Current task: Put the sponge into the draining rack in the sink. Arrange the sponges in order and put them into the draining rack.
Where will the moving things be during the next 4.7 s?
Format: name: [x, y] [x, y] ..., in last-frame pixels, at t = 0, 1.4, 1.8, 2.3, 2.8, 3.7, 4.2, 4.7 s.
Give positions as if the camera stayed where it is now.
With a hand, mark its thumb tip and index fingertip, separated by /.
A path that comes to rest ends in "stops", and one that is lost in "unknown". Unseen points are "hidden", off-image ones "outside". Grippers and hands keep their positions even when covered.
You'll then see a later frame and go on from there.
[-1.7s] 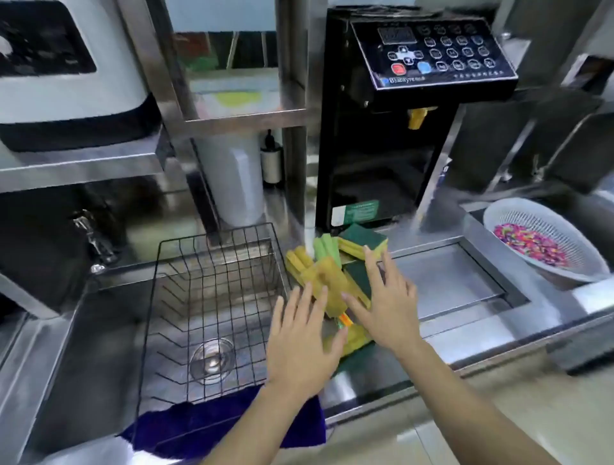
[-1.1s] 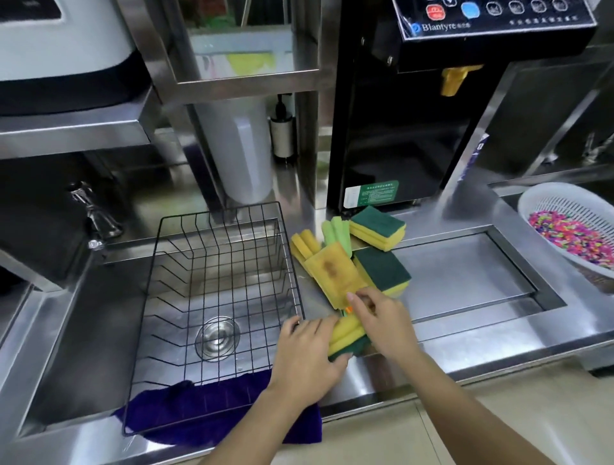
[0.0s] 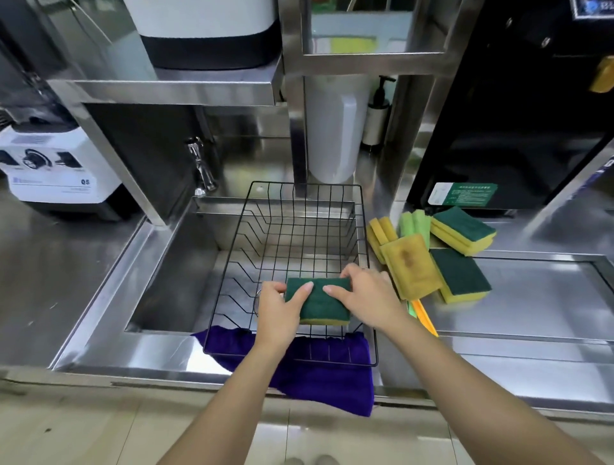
green and stained yellow sponge: [411, 267] [404, 257] [411, 260] [359, 224] [311, 265] [314, 282] stops
dark green and yellow sponge: [460, 275] [460, 275] [460, 275] [460, 275] [460, 275] [460, 275] [448, 268] [438, 256]
left hand: [309, 281]/[292, 284] [324, 335]/[302, 323] [320, 336]/[295, 343] [320, 336]/[295, 342] [318, 336]/[296, 344] [341, 353]/[317, 344] [368, 366]/[346, 345] [369, 365]/[343, 353]
right hand: [324, 282]/[339, 278] [398, 270]/[412, 248] [395, 282]/[434, 248] [355, 233]/[370, 211] [316, 258]/[315, 240] [335, 255]/[327, 246] [439, 281]/[470, 273] [441, 250]/[459, 257]

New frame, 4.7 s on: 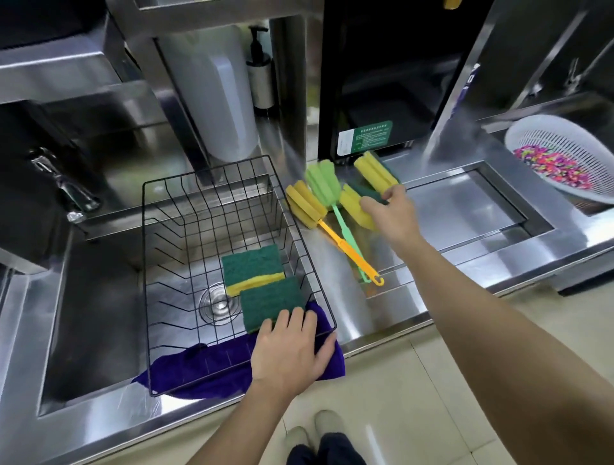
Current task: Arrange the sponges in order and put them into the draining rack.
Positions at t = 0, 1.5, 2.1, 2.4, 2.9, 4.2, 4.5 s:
dark green and yellow sponge: [361, 205] [243, 235] [254, 228] stops
green and yellow grooved sponge: [377, 174] [420, 202] [420, 202] [420, 202] [420, 202] [402, 172] [326, 157]
left hand: [330, 329]/[303, 328] [283, 324]/[260, 338] [283, 323]/[259, 340] [287, 326]/[264, 334] [338, 325]/[314, 325] [336, 325]/[313, 324] [330, 324]/[296, 327]
right hand: [361, 199]/[379, 200] [229, 241]/[229, 220] [229, 281]/[227, 259] [221, 276]/[219, 238] [351, 199]/[367, 177] [408, 177]/[420, 163] [334, 153]/[339, 148]

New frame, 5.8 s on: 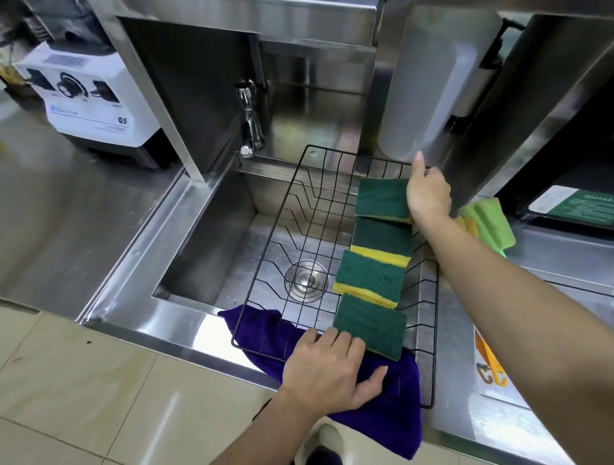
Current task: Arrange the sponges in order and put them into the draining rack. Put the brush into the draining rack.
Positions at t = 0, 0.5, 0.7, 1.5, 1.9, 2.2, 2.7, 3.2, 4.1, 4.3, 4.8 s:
green and yellow grooved sponge: [384, 199] [379, 201] [376, 206] [391, 210] stops
yellow sponge brush with orange handle: [468, 230] [468, 230] [468, 230] [468, 230] [473, 287] [498, 262] [372, 231] [301, 255] [307, 258] stops
green sponge brush: [492, 233] [492, 233] [492, 233] [492, 233] [492, 233] [492, 233] [492, 233] [492, 233] [492, 233] [520, 275] [567, 236]
left hand: [381, 356]/[346, 354] [378, 356]/[345, 354] [377, 355]/[346, 354] [421, 383]/[382, 369] [421, 380]/[380, 367] [423, 383]/[380, 370] [341, 347]/[310, 344] [338, 348]/[309, 349] [415, 374]/[377, 363] stops
right hand: [416, 155]/[420, 174] [392, 200]/[411, 186] [405, 204]/[400, 191] [450, 251]/[499, 213] [465, 292]/[471, 286] [491, 264]/[488, 263] [363, 227]/[376, 216] [290, 268]/[302, 254] [524, 271]/[526, 265] [522, 292]/[535, 292] [520, 265]/[520, 277]

